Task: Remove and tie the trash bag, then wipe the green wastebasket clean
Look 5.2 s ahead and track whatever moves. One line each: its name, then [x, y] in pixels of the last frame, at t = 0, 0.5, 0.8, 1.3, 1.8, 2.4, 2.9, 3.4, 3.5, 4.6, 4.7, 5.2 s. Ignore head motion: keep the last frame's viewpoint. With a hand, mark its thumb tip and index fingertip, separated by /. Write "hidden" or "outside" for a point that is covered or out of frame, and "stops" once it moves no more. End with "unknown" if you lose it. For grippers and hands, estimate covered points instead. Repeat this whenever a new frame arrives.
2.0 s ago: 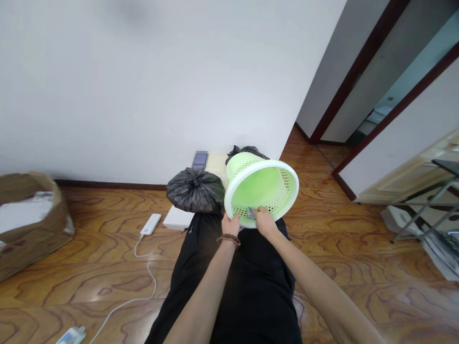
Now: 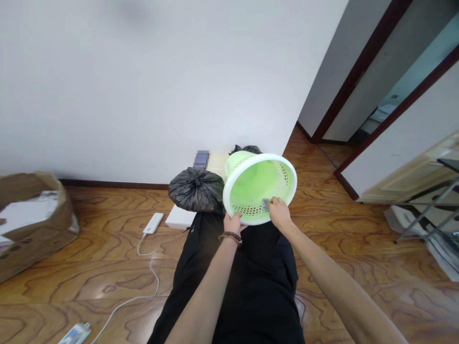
small gray wiping cloth: [265, 204] [267, 202] [276, 203] [260, 210] [250, 214] [255, 209] [268, 204] [249, 214] [250, 213] [257, 214] stops
left hand: [242, 214]/[237, 207] [240, 201]/[225, 192] [244, 212]/[232, 200] [244, 219]/[240, 210] stops
right hand: [272, 206]/[268, 205] [273, 204]/[270, 203] [282, 207]/[279, 206] [265, 211]/[261, 210] [256, 219]/[250, 213] [263, 214]/[257, 210] [274, 206]/[273, 206] [257, 219]/[253, 215] [256, 219]/[251, 217] [263, 225]/[258, 216] [264, 224]/[260, 217] [262, 215]/[257, 213]

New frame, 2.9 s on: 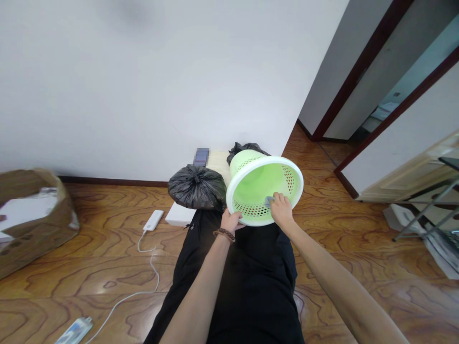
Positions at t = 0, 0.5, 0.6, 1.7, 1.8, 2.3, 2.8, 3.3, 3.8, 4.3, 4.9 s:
small gray wiping cloth: [268, 202] [249, 211] [250, 211] [258, 212] [258, 211] [257, 211] [256, 209] [259, 207] [261, 207] [268, 211] [266, 207]
right hand: [274, 204]/[273, 203] [257, 216]/[253, 213] [257, 217]/[252, 215] [263, 223]/[258, 214] [264, 221]/[260, 215] [262, 213]/[257, 211] [266, 216]/[259, 213] [263, 210]/[262, 201] [263, 198]/[262, 200] [273, 206]/[271, 204] [271, 208]/[270, 206]

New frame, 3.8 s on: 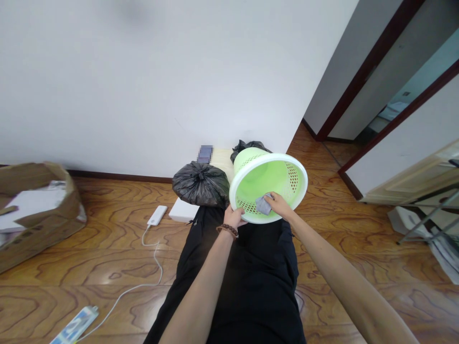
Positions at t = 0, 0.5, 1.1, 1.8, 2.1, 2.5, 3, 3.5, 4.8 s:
small gray wiping cloth: [263, 204] [270, 209] [269, 205] [262, 207] [271, 199] [257, 206] [275, 194] [269, 199] [252, 206]
right hand: [266, 196]/[265, 198] [275, 205]/[274, 202] [273, 206]/[273, 205] [268, 212]/[261, 208] [276, 202]/[271, 195] [264, 214]/[259, 206] [279, 196]/[274, 195] [269, 200]/[273, 199] [259, 210]/[255, 209]

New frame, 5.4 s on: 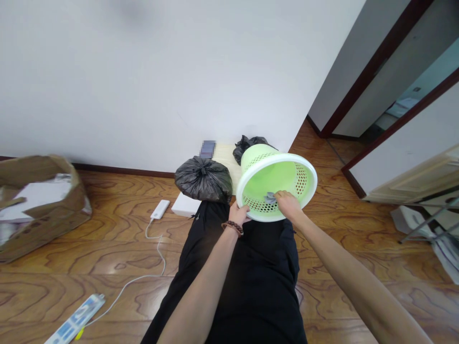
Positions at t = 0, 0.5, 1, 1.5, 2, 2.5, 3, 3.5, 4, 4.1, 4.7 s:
green plastic wastebasket: [275, 183] [276, 183] [276, 182] [278, 183] [273, 180] [274, 179] [268, 178] [265, 174] [263, 174] [262, 173] [268, 177]
small gray wiping cloth: [270, 198] [268, 202] [260, 205] [262, 205] [270, 198] [275, 194] [278, 186] [278, 181] [278, 165] [276, 173] [264, 198]
right hand: [278, 199]/[274, 199] [269, 208]/[269, 205] [266, 212]/[263, 209] [260, 213]/[257, 208] [271, 204]/[269, 202] [279, 194]/[278, 194] [288, 184]/[288, 185] [289, 179]/[288, 180] [294, 161]/[292, 160] [289, 167]/[287, 166] [265, 202]/[264, 203]

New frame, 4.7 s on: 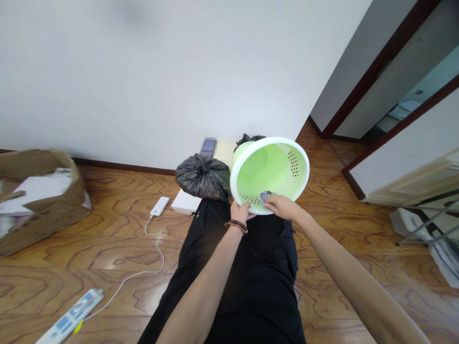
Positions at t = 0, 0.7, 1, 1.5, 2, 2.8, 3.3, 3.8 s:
small gray wiping cloth: [265, 197] [266, 199] [266, 197] [264, 198] [262, 198] [261, 201] [262, 203] [276, 189]
right hand: [266, 201]/[265, 202] [268, 193]/[268, 192] [272, 191]/[271, 186] [266, 198]/[266, 197] [270, 203]/[263, 199] [266, 201]/[263, 198] [265, 208]/[263, 201] [280, 191]/[279, 189]

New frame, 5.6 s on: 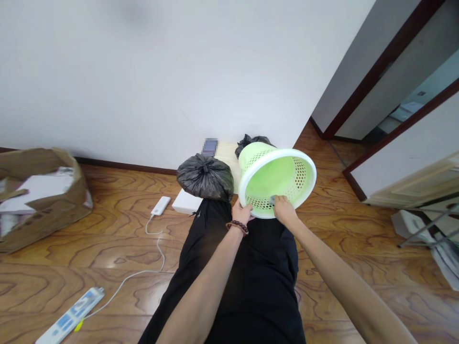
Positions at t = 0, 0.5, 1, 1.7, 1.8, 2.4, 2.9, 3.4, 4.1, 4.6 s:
small gray wiping cloth: [273, 200] [277, 197] [280, 195] [273, 195] [285, 183] [256, 203] [282, 187] [260, 198] [269, 196] [277, 190]
left hand: [254, 208]/[249, 198] [253, 208]/[249, 199] [253, 209]/[248, 198] [253, 209]/[249, 197] [252, 209]/[248, 197] [253, 208]/[249, 200] [251, 207]/[247, 198] [252, 208]/[248, 200] [246, 188]/[241, 187] [243, 163]/[224, 155]
right hand: [278, 203]/[276, 198] [283, 197]/[280, 196] [285, 200]/[282, 200] [278, 196]/[274, 194] [287, 188]/[283, 186] [258, 205]/[255, 202] [285, 192]/[284, 191] [262, 205]/[257, 201] [273, 200]/[270, 196] [280, 193]/[280, 190]

